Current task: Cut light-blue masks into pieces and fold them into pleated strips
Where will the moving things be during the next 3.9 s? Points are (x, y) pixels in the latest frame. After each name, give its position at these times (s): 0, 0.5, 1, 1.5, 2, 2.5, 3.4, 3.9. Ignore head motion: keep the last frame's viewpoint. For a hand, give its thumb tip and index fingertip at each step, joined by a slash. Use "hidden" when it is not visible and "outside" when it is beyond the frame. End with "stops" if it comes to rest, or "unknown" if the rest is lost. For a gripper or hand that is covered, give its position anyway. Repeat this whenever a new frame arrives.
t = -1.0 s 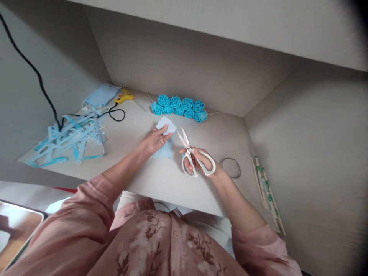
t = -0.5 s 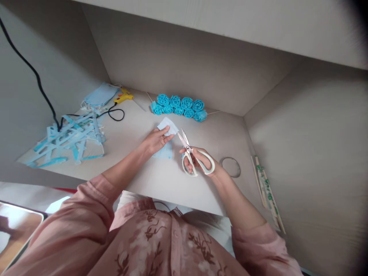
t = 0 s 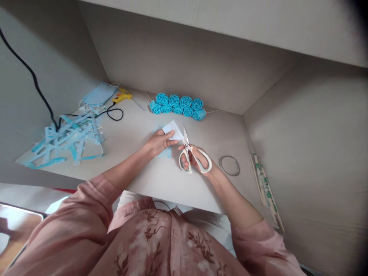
white-handled scissors: (189, 149) (190, 149) (188, 149) (188, 150) (189, 149) (188, 148) (188, 148) (208, 138)
small folded light-blue mask piece: (174, 130) (173, 129) (171, 129) (174, 132) (177, 136) (177, 135) (179, 139) (175, 136)
left hand: (177, 132)/(178, 130) (177, 130)/(178, 129) (174, 126)/(174, 130) (177, 129)/(177, 134) (180, 133)/(181, 136) (180, 133)/(181, 136) (183, 138)/(185, 140) (179, 133)/(178, 135)
right hand: (193, 147)/(180, 150) (194, 146)/(180, 150) (194, 147)/(180, 150) (193, 147)/(179, 138) (194, 146)/(183, 135) (194, 148)/(183, 135) (195, 147)/(183, 134) (210, 140)/(203, 126)

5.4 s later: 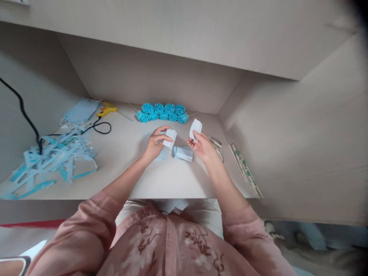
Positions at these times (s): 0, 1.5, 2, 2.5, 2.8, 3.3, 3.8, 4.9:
small folded light-blue mask piece: (170, 138) (175, 144) (174, 144) (194, 129) (189, 155) (184, 154) (185, 155) (200, 146)
left hand: (171, 139)/(172, 142) (174, 140)/(172, 142) (173, 139)/(171, 142) (181, 151)/(183, 147) (187, 178)/(190, 167) (186, 183)/(189, 169) (187, 180)/(189, 169) (179, 163)/(179, 160)
right hand: (192, 132)/(192, 131) (180, 138)/(177, 132) (181, 140)/(181, 142) (202, 129)/(201, 130) (194, 149)/(194, 151) (188, 151)/(187, 152) (188, 153)/(187, 153) (204, 141)/(204, 142)

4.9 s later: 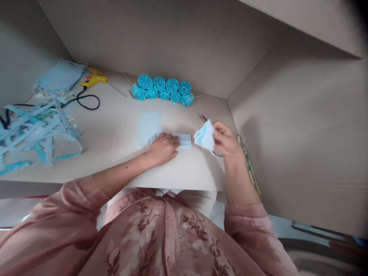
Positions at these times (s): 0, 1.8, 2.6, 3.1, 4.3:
left hand: (177, 151)/(177, 148) (183, 150)/(183, 149) (177, 139)/(177, 131) (179, 137)/(176, 135) (176, 147)/(179, 144)
right hand: (210, 130)/(209, 131) (183, 141)/(184, 141) (181, 142)/(180, 128) (182, 139)/(182, 137) (185, 143)/(184, 140)

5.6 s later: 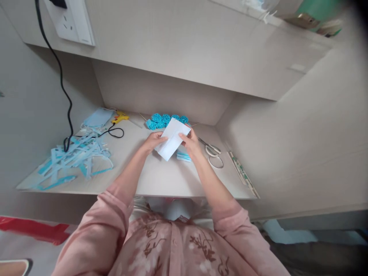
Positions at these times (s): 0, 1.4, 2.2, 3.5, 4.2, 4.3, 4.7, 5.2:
white-handled scissors: (209, 148) (209, 148) (209, 148) (197, 136) (197, 142) stops
flat light-blue mask sheet: (173, 139) (181, 145) (173, 145) (169, 140) (172, 145) stops
right hand: (178, 134)/(183, 125) (188, 136)/(187, 136) (200, 129)/(197, 128) (192, 143)/(189, 138) (191, 148)/(186, 145) stops

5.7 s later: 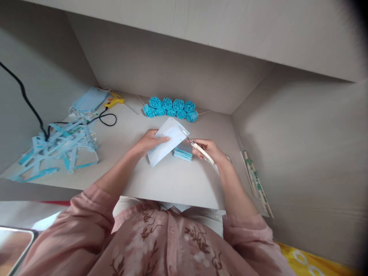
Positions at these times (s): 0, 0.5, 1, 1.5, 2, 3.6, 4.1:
flat light-blue mask sheet: (167, 141) (168, 143) (169, 145) (169, 145) (167, 151) (167, 156) (167, 156)
left hand: (171, 139)/(168, 139) (174, 140)/(169, 142) (175, 142)/(170, 143) (174, 141)/(171, 143) (174, 140)/(172, 141) (175, 142)/(173, 147) (175, 142)/(173, 147)
right hand: (192, 148)/(186, 144) (191, 151)/(185, 144) (189, 151)/(188, 130) (189, 152)/(188, 130) (188, 156)/(183, 134) unknown

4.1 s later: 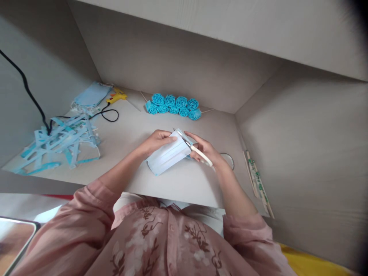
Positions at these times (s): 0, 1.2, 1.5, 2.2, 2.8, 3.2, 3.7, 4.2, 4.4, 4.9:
white-handled scissors: (193, 148) (200, 136) (195, 137) (190, 141) (190, 144) stops
flat light-blue mask sheet: (169, 153) (172, 122) (167, 123) (151, 117) (158, 115) stops
left hand: (178, 139)/(175, 144) (154, 115)/(161, 117) (164, 119)/(175, 120) (167, 125)/(163, 117) (172, 129)/(168, 122) stops
right hand: (188, 153)/(184, 133) (197, 134)/(197, 124) (192, 137)/(193, 126) (186, 146)/(187, 129) (185, 149)/(185, 130) stops

